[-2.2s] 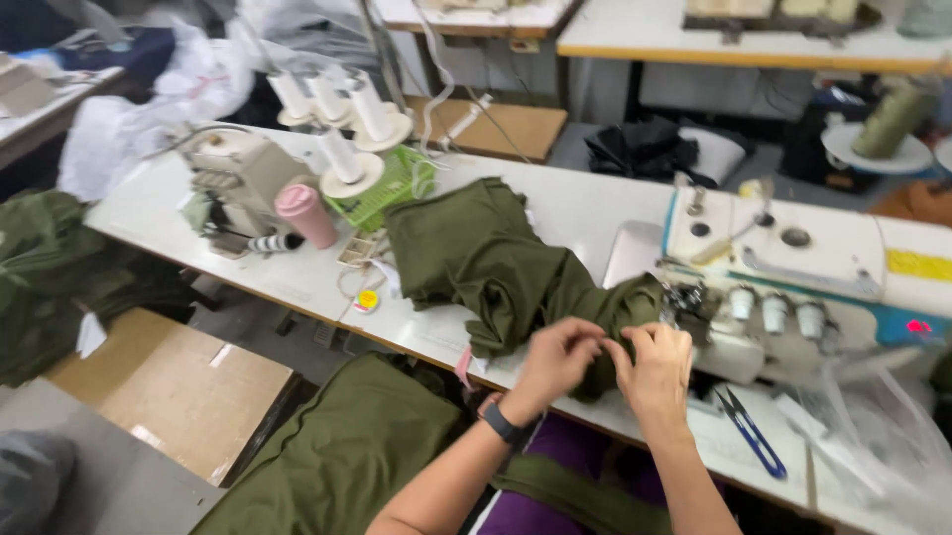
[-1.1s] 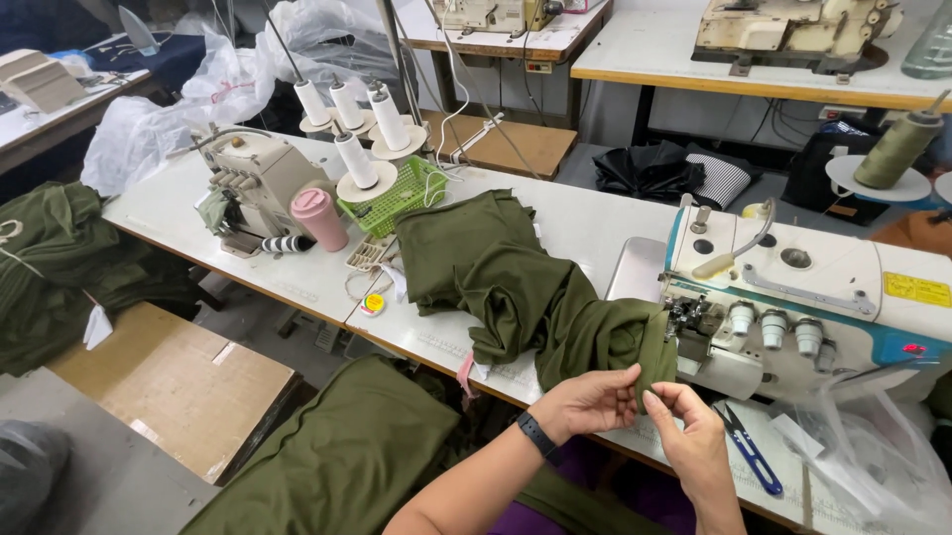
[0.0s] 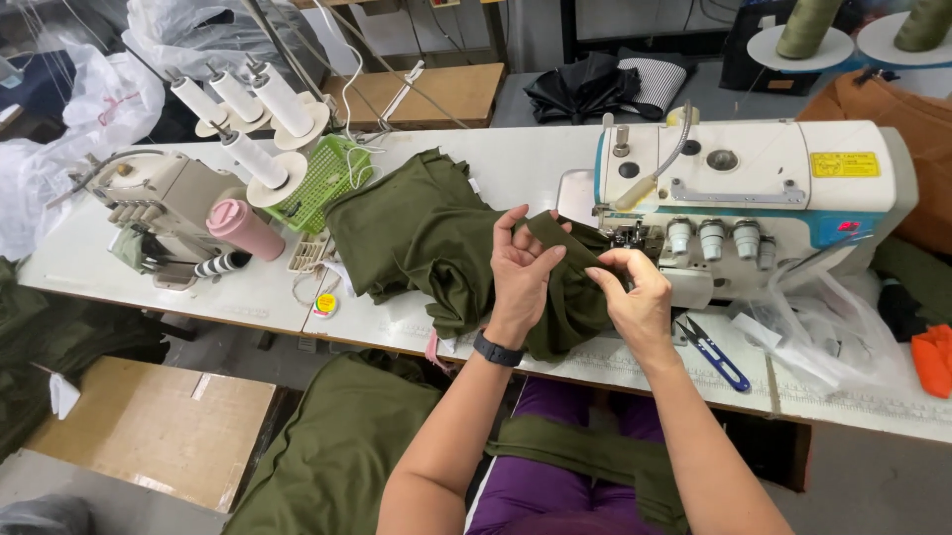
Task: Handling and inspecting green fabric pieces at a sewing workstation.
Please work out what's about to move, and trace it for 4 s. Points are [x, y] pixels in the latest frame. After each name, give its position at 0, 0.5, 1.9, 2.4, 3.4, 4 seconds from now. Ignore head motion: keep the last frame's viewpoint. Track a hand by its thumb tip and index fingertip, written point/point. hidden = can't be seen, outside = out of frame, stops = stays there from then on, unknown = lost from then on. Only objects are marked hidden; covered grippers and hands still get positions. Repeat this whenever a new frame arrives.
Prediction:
olive green garment: [498, 275] [503, 273] [516, 288] [491, 279] [502, 278] [485, 274]
left hand: [564, 250]/[528, 211] [560, 259]/[534, 209] [594, 293]/[591, 278] [555, 304]/[564, 305] [591, 368]/[573, 366] [584, 346]/[578, 320]
right hand: [588, 266]/[600, 261] [587, 265]/[590, 262] [614, 353]/[600, 351] [623, 307]/[609, 301] [607, 360]/[598, 348] [595, 339]/[599, 340]

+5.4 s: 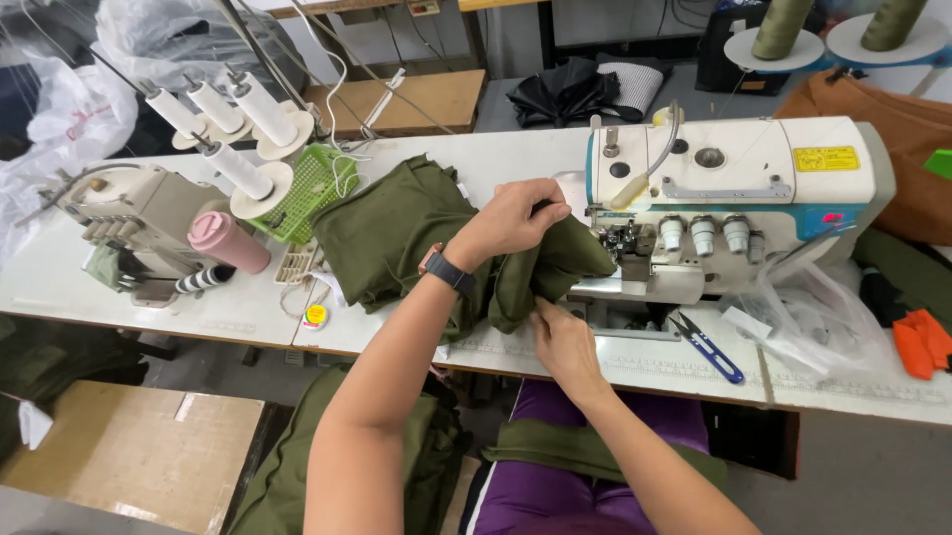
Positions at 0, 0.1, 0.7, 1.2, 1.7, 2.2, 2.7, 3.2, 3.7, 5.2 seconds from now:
olive green garment: [528, 270] [524, 276] [494, 260] [506, 278] [515, 270] [516, 289] [505, 270] [497, 258] [506, 272] [521, 285]
left hand: [568, 205]/[557, 217] [589, 215]/[574, 220] [582, 240]/[561, 254] [583, 242]/[569, 245] [588, 342]/[586, 341] [574, 286]/[558, 269] [591, 334]/[584, 339] [569, 282]/[578, 257] [536, 289]/[523, 283] [542, 252]/[546, 244]
right hand: [534, 313]/[534, 304] [519, 322]/[530, 295] [546, 324]/[536, 323] [604, 265]/[600, 253] [587, 356]/[581, 356] [580, 331]/[572, 329] [592, 332]/[591, 348] [584, 308]/[577, 306] [581, 308]/[577, 291] [595, 298]/[587, 293]

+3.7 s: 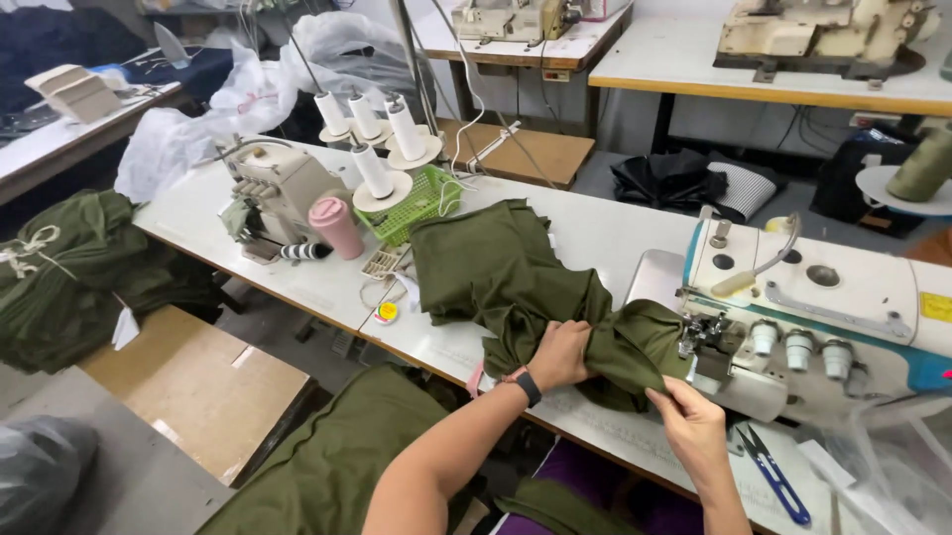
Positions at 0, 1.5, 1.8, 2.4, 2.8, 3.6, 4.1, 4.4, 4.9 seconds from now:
olive green garment: [580, 334] [595, 351] [590, 357] [561, 325] [563, 335] [561, 340] stops
left hand: [603, 361]/[592, 351] [627, 326]/[632, 320] [647, 343]/[640, 339] [662, 378]/[654, 362] [669, 417]/[655, 396] [662, 394]/[654, 398] [672, 397]/[667, 402] [676, 381]/[671, 390] [672, 371]/[675, 382]
right hand: [649, 394]/[649, 375] [668, 389]/[660, 381] [653, 405]/[647, 395] [653, 408]/[646, 404] [658, 412]/[648, 416] [673, 394]/[656, 379] [695, 444]/[685, 418] [723, 469]/[707, 447] [761, 487]/[769, 474]

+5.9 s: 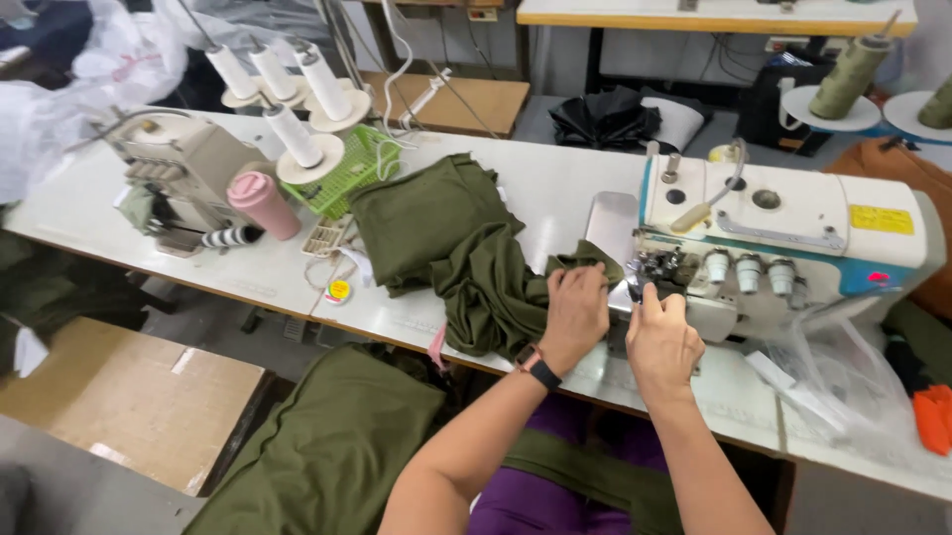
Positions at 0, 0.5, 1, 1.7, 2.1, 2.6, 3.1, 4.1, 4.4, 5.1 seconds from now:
olive green garment: [506, 294] [493, 288] [510, 306] [517, 296] [440, 405] [585, 403] [485, 372] [504, 290] [491, 276] [493, 274]
blue thread snips: [640, 290] [702, 359] [713, 377] stops
left hand: [600, 289]/[606, 277] [584, 331]/[567, 310] [530, 283]/[512, 269] [489, 315]/[455, 335] outside [601, 436]/[598, 418] [438, 379]/[426, 358] [502, 383]/[507, 342] [547, 433]/[520, 336] [528, 349]/[528, 357]
right hand: [638, 307]/[650, 288] [700, 356]/[719, 341] [656, 354]/[655, 345] [514, 332]/[538, 287] [591, 347]/[584, 325] [620, 369]/[599, 335] [465, 397]/[471, 364] [558, 362]/[549, 363] [560, 326]/[540, 326] [540, 352]/[548, 315]

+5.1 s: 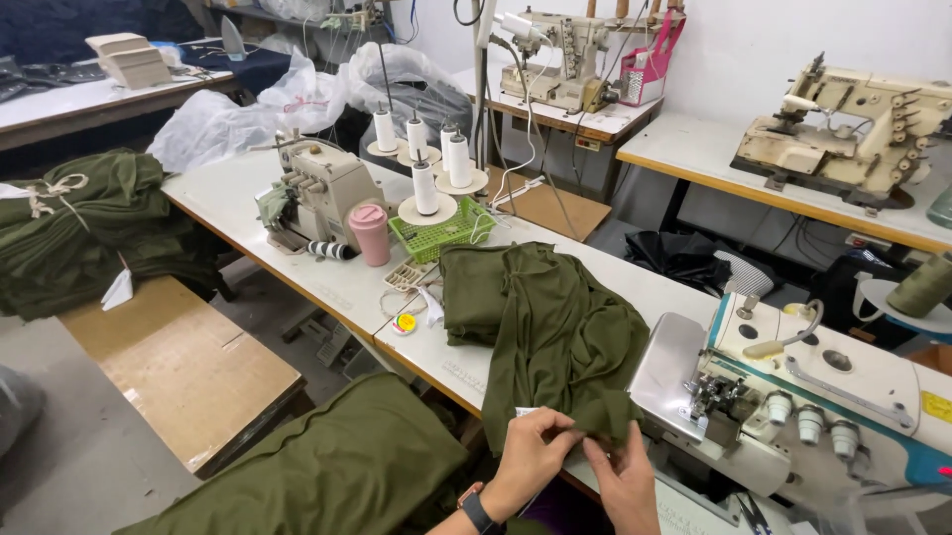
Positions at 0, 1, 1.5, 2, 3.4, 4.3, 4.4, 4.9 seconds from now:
olive green garment: [565, 349] [571, 349] [580, 350] [584, 366] [581, 336] stops
long olive green fabric strip: outside outside outside outside [557, 514] [625, 440] [619, 439] [639, 402]
left hand: [580, 429]/[578, 436] [527, 373]/[525, 382] [532, 301]/[531, 310] [555, 378]/[555, 369] [538, 509]/[529, 507] [557, 448]/[584, 450] [595, 425]/[630, 398] [636, 379]/[641, 331]
right hand: [588, 437]/[602, 407] [609, 448]/[623, 424] [718, 428]/[711, 416] [659, 458]/[663, 454] unknown

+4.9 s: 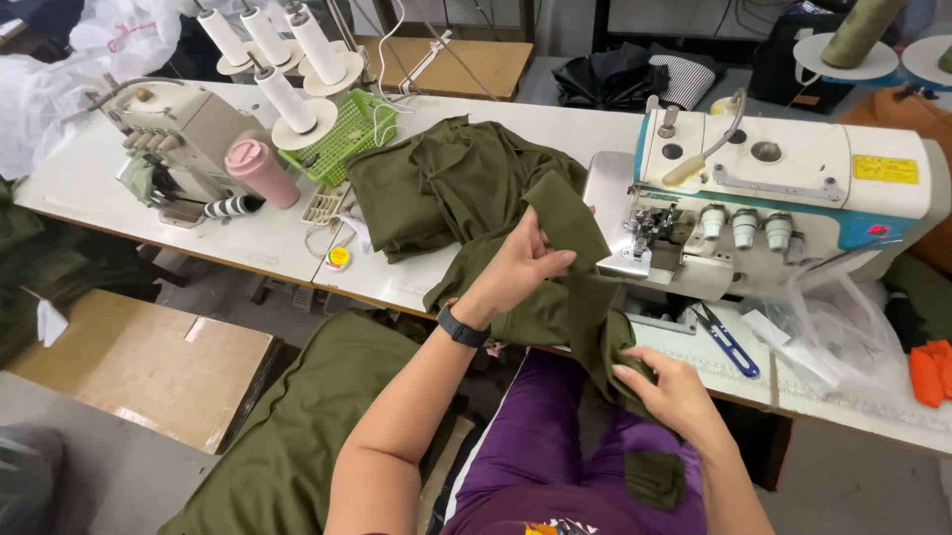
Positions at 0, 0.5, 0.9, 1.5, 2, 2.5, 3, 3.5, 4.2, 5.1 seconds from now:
long olive green fabric strip: [583, 275] [603, 304] [612, 310] [613, 315] [615, 317] [619, 323] [630, 309] [633, 314] [626, 322] [614, 323]
left hand: [574, 253]/[570, 194] [593, 254]/[595, 264] [615, 270]/[616, 272] [631, 261]/[626, 274] [635, 258]/[637, 272] [637, 269]/[635, 268] [629, 294]/[635, 293] [630, 304]/[644, 305] [623, 339]/[647, 323] [617, 273]/[623, 271]
right hand: [620, 370]/[624, 353] [616, 291]/[614, 281] [620, 291]/[620, 282] [641, 289]/[637, 282] [639, 286]/[632, 282] [645, 283]/[653, 281] [657, 291]/[659, 293] [648, 295]/[653, 288] [623, 313]/[635, 299] [631, 300]/[636, 287]

